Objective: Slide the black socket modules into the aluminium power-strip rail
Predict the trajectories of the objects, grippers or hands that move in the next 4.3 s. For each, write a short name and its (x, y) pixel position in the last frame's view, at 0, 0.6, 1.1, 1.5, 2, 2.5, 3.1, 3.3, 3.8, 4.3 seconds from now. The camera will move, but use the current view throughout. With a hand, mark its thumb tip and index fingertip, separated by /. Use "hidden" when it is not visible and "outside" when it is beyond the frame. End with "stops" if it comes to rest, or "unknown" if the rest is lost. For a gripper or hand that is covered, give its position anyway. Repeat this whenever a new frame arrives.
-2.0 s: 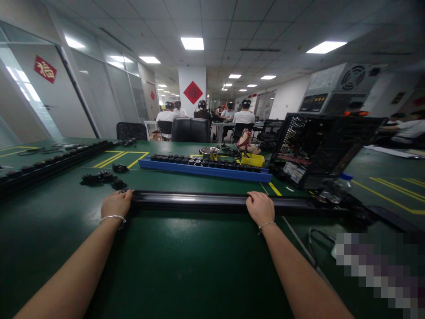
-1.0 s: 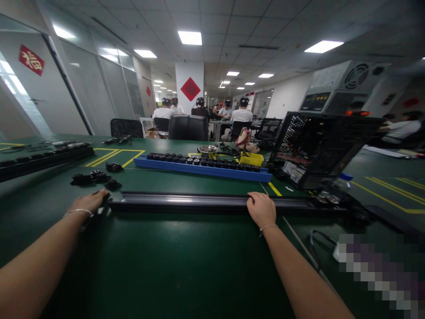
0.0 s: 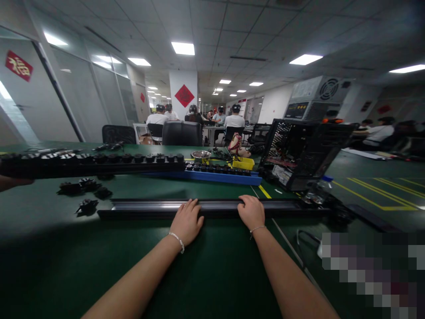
black socket module: hidden hidden (313, 198) (312, 198) (309, 197) (300, 198) (294, 198) (288, 197) (281, 202) (274, 199)
right hand: (243, 203)/(239, 198) (270, 195)/(275, 189) (297, 202)/(297, 200) (299, 201)/(296, 198) (295, 203)/(295, 198) (288, 203)/(288, 199) (282, 204)/(285, 200) (279, 202)/(281, 197) (274, 201)/(282, 199) (269, 201)/(275, 197)

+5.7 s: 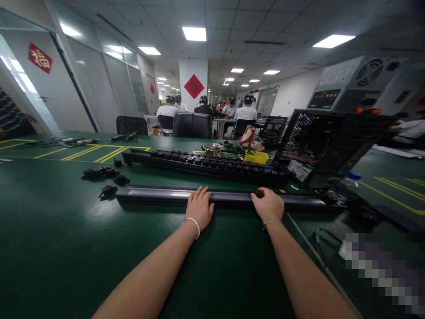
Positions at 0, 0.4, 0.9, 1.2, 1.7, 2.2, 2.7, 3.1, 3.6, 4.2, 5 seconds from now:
black socket module: (260, 194) (254, 193) (246, 194) (242, 194) (237, 193) (232, 193) (231, 192) (221, 194) (219, 194) (216, 193) (211, 193)
left hand: (212, 203)/(212, 194) (213, 205)/(213, 194) (214, 207)/(215, 196) (216, 209)/(218, 198) (219, 212)/(223, 199) (220, 212)/(225, 198) (220, 213)/(225, 197) (221, 213)/(225, 199) (222, 215)/(226, 197) (224, 212)/(222, 194) (222, 203)/(216, 192)
right hand: (254, 193)/(258, 191) (248, 193)/(252, 191) (240, 193)/(244, 190) (236, 192)/(239, 190) (231, 192)/(234, 191) (228, 192)/(230, 191) (227, 193)/(229, 190) (225, 194)/(226, 190) (224, 192)/(222, 189) (223, 192)/(218, 190) (233, 194)/(230, 189)

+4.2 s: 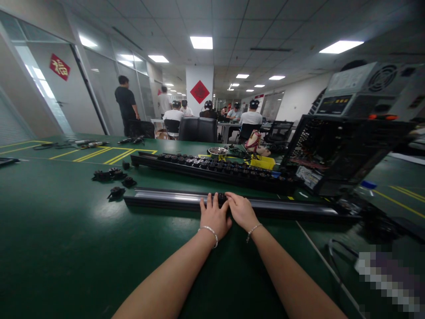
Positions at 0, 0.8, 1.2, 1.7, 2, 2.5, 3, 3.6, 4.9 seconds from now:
black socket module: (222, 198) (216, 198) (211, 197) (205, 196) (202, 195) (197, 195) (188, 192) (179, 191) (163, 188)
left hand: (230, 218)/(229, 199) (228, 209)/(222, 197) (221, 205)/(218, 197) (213, 202)/(213, 197) (209, 201)/(210, 197) (204, 199)/(204, 197) (194, 196)/(195, 194) (184, 194)/(187, 193) (167, 191)/(169, 191)
right hand: (230, 197)/(224, 195) (240, 200)/(236, 195) (240, 200)/(236, 195) (240, 200)/(237, 195) (240, 200)/(237, 195) (233, 207)/(236, 207) stops

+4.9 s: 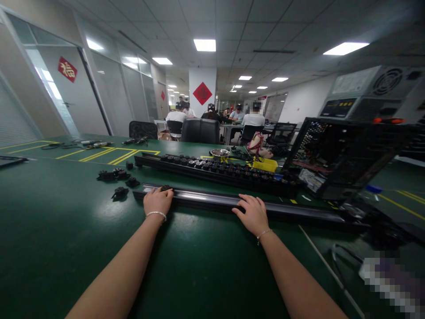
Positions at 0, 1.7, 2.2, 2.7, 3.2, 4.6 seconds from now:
black socket module: (120, 193) hidden hidden hidden (79, 198) (79, 198)
black socket module: (165, 189) hidden hidden hidden (90, 197) (90, 197)
right hand: (234, 208)/(237, 209) (234, 209)/(238, 209) (234, 209)/(237, 209) (234, 209)/(237, 209) (240, 203)/(240, 202) (336, 211)/(349, 216)

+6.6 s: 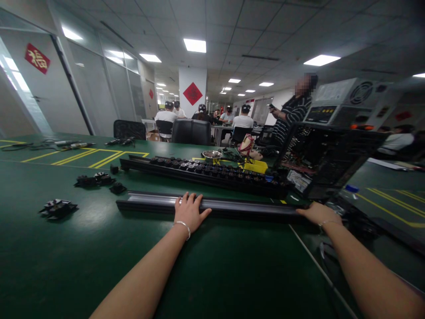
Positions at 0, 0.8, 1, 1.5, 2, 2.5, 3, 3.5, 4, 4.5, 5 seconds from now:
black socket module: (313, 206) (295, 204) (291, 204) (279, 204) (268, 202) (256, 202) (250, 203) (247, 205) (241, 205) (234, 204) (227, 204)
right hand: (296, 208)/(307, 212) (283, 208)/(292, 211) (280, 208)/(290, 210) (272, 207)/(282, 208) (259, 206)/(268, 207) (248, 205)/(257, 205) (244, 204)/(254, 206) (241, 204)/(248, 207) (237, 205)/(242, 207) (234, 206)/(235, 205) (232, 209)/(230, 203)

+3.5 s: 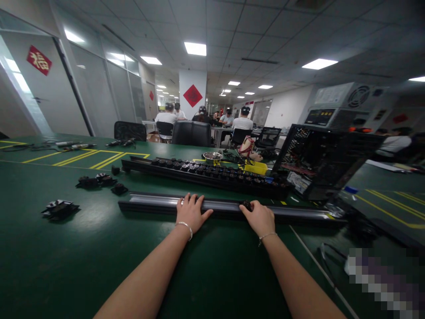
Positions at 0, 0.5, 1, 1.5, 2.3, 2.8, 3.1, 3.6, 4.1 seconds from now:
black socket module: (248, 206) (242, 206) (235, 205) (228, 205) (220, 204) (215, 204) (216, 204) (213, 204) (211, 203)
left hand: (211, 209)/(203, 198) (211, 209)/(203, 197) (211, 210)/(204, 197) (210, 211)/(208, 196) (213, 222)/(221, 205) (214, 221)/(221, 203) (217, 220)/(222, 203) (215, 219)/(218, 204) (214, 220)/(217, 204)
right hand: (242, 205)/(249, 208) (238, 206)/(243, 208) (235, 207)/(236, 206) (233, 210)/(231, 204) (229, 216)/(225, 203) (224, 217)/(220, 203) (225, 218)/(222, 202) (226, 218)/(223, 207) (226, 218)/(223, 209)

